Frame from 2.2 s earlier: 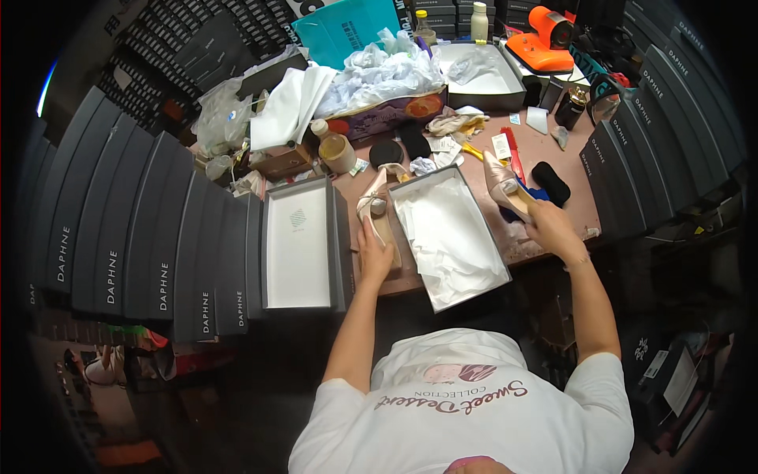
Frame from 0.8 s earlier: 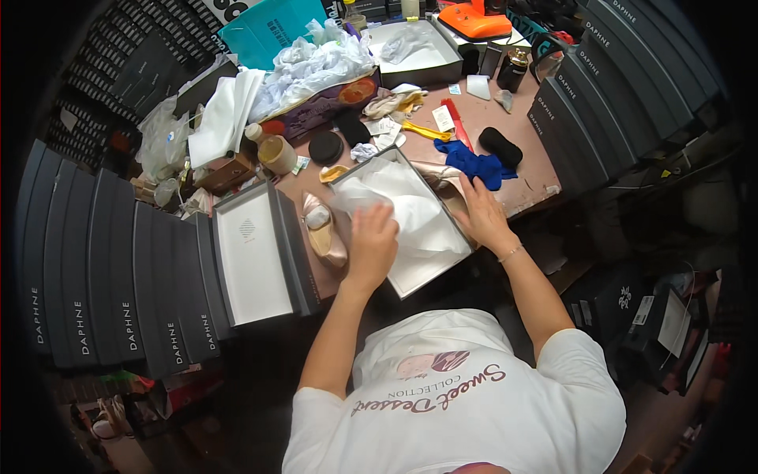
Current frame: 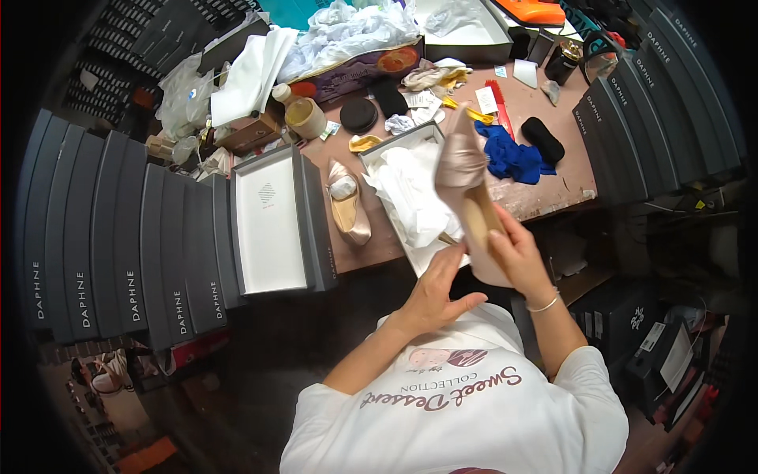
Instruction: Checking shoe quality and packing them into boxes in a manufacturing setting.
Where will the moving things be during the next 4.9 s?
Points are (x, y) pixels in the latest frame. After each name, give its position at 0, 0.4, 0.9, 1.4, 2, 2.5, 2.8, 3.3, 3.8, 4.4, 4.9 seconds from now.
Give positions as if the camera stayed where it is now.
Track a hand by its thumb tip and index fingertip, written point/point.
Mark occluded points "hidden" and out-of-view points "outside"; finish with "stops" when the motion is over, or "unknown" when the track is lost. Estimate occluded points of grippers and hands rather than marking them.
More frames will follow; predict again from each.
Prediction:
pink satin high-heeled shoe: (470, 196) (489, 160) (489, 164) (489, 164) (510, 154) (480, 204) (471, 209) (493, 193) (534, 162) stops
white fabric shoe bag: (412, 201) (425, 203) (410, 206) (401, 219) (421, 188) (423, 187) (410, 180) (488, 186) (536, 152) stops
white fabric shoe bag: hidden hidden hidden hidden hidden hidden hidden (419, 195) (416, 196) (431, 185) (372, 208)
left hand: (474, 284)/(458, 235) (407, 219)/(394, 190) (398, 243)/(353, 198) (372, 233)/(366, 222) (397, 139)/(385, 140) (405, 171)/(398, 162) (412, 183)/(410, 168) (491, 290)/(517, 274) (389, 221)/(383, 204) (385, 186)/(386, 181) (334, 209)/(346, 198)
right hand: (493, 235)/(491, 202) (496, 185)/(509, 147) (431, 216)/(422, 235) (429, 224)/(420, 234) (541, 187)/(531, 174) (541, 219)/(504, 220) (542, 219)/(503, 220) (504, 219)/(488, 198) (433, 218)/(423, 199) (448, 203)/(446, 190) (430, 232)/(419, 221)

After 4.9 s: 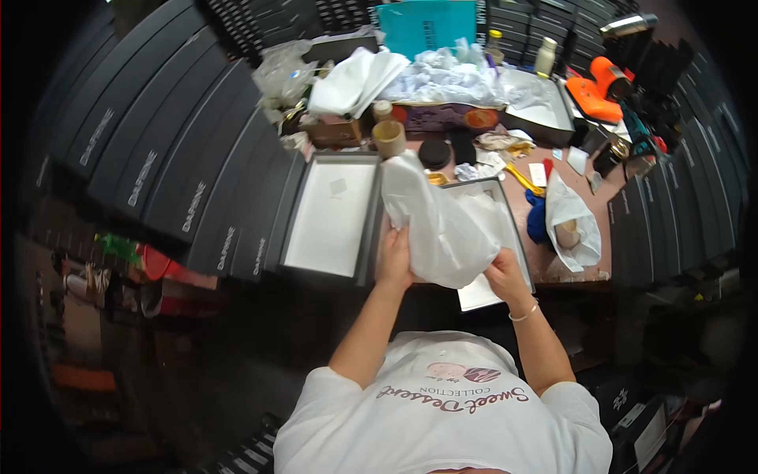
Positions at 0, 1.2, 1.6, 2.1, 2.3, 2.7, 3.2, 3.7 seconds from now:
pink satin high-heeled shoe: (404, 213) (404, 213) (439, 225) (485, 276) (485, 250) (487, 258) (471, 231) hidden
white fabric shoe bag: (436, 228) (390, 334) (409, 303) (439, 219) (431, 219) (440, 218) (466, 226) (421, 225)
left hand: (398, 220)/(409, 216) (369, 346)/(371, 333) (381, 284)/(386, 273) (416, 225)/(417, 208) (404, 224)/(406, 211) (459, 258)/(470, 239) (486, 332)/(494, 312) (391, 268)/(384, 251)
right hand: (477, 260)/(470, 250) (420, 261)/(424, 221) (480, 250)/(466, 241) (543, 286)/(504, 274) (534, 251)/(500, 251) (518, 255)/(488, 246) (439, 282)/(442, 251) (445, 346)/(434, 318)

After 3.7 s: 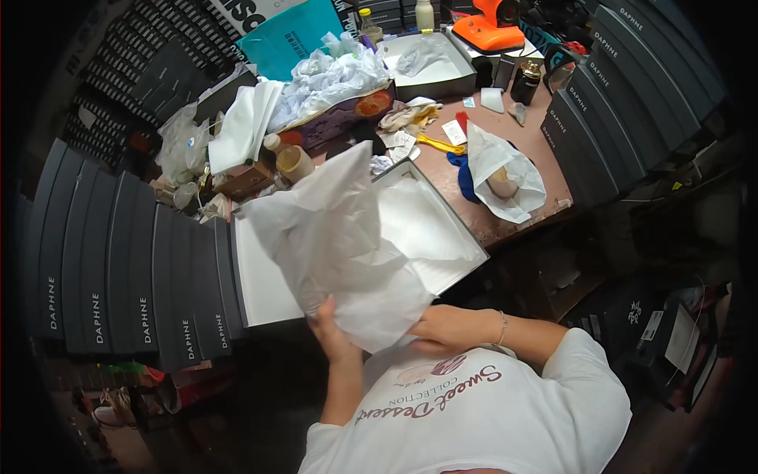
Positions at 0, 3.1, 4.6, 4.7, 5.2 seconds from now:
white fabric shoe bag: (338, 249) (494, 223) (516, 228) (504, 225) (419, 244)
ribbed white foam sheet: (420, 231) (423, 241) (380, 227) (377, 233) (375, 232)
left hand: (329, 300)/(322, 283) (423, 204)/(424, 203) (354, 252)/(346, 235) (353, 258)/(337, 241) (393, 286)/(373, 263)
right hand: (413, 349)/(392, 327) (501, 272)/(490, 224) (540, 259)/(505, 218) (528, 258)/(494, 219) (435, 273)/(410, 248)

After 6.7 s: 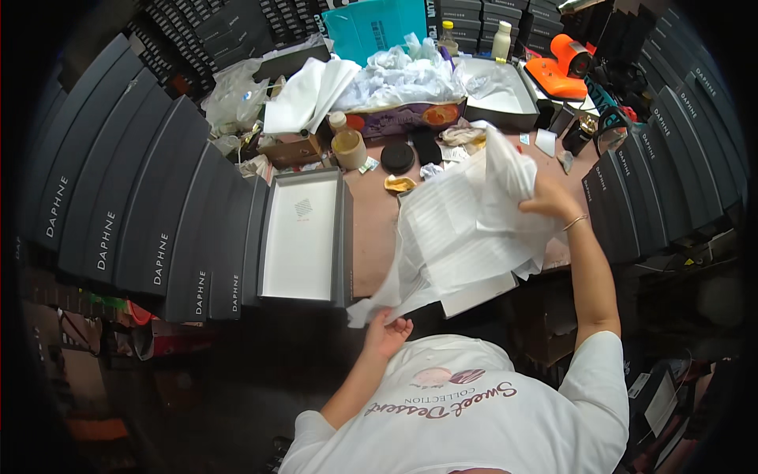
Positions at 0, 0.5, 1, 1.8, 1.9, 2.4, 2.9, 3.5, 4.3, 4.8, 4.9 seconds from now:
white fabric shoe bag: (526, 213) (526, 213) (526, 213) (526, 213) (526, 213) (526, 213) (526, 213) (526, 213) (509, 223) stops
white fabric shoe bag: (507, 184) (431, 249) (448, 247) (441, 243) (439, 245) (457, 235) (433, 245) hidden hidden hidden hidden
ribbed white foam sheet: (450, 237) (466, 243) (494, 235) (478, 235) (481, 238) (464, 255) (469, 243) (484, 237) (432, 246) (437, 251) (440, 249)
left hand: (386, 306)/(392, 310) (367, 297)/(388, 289) (409, 236)/(395, 217) (364, 282)/(362, 245) (367, 295)/(368, 253) (373, 335)/(357, 277) (392, 324)/(376, 267) (460, 269)/(451, 244) (439, 288)/(429, 238) stops
right hand: (525, 205)/(530, 181) (453, 261)/(445, 240) (444, 264)/(447, 247) (456, 262)/(449, 243) (450, 266)/(447, 246) (465, 249)/(458, 235) (448, 275)/(455, 258) (519, 240)/(531, 218) (519, 182)/(516, 178) (502, 228)/(498, 203) (510, 223)/(505, 208)

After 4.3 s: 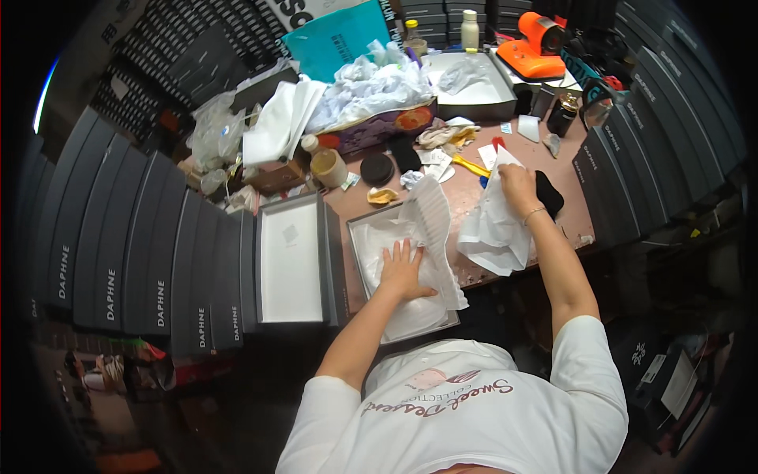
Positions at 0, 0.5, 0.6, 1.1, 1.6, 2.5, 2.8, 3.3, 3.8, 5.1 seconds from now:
white fabric shoe bag: (496, 219) (498, 219) (497, 217) (533, 162) (325, 281) (396, 252) (407, 260) hidden hidden hidden
grey shoebox lid: (291, 260) (291, 260) (291, 260) (291, 260) (291, 260) (291, 260) (291, 263) (409, 181) (403, 273) hidden
left hand: (434, 294)/(419, 245) (435, 291)/(419, 242) (436, 291)/(419, 243) (426, 264)/(412, 247) (348, 321)/(332, 289) (402, 253)/(390, 242) (332, 294)/(317, 292) (361, 243)/(380, 237) (380, 326)/(357, 309) unknown
right hand: (501, 175)/(497, 171) (488, 226)/(479, 202) (496, 220)/(488, 205) (530, 108)/(510, 100) (434, 339)/(404, 321) (417, 278)/(413, 255) (456, 288)/(458, 265) (411, 334)/(402, 311) (433, 286)/(438, 258) unknown

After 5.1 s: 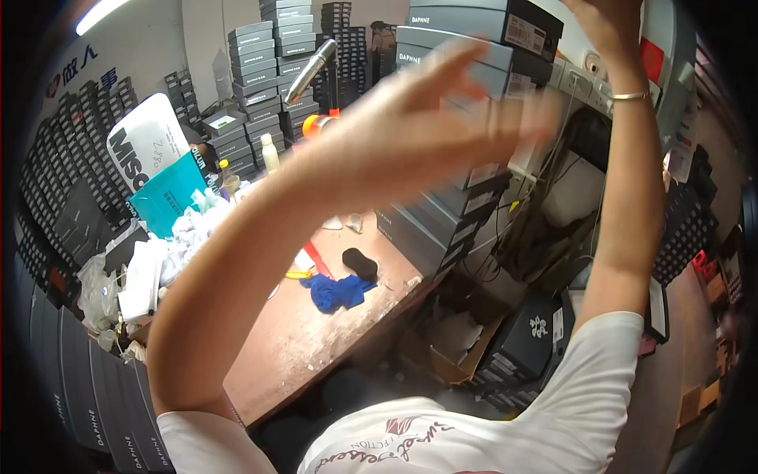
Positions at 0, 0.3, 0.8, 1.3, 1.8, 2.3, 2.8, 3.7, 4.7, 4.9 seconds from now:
left hand: (515, 130)/(477, 69) (330, 262)/(321, 199) (291, 302)/(286, 264) (268, 335)/(264, 304) (303, 320)/(303, 297) (317, 326)/(315, 307) (306, 340)/(303, 321) (329, 306)/(327, 291) (376, 119)/(390, 132) (376, 127)/(378, 142)

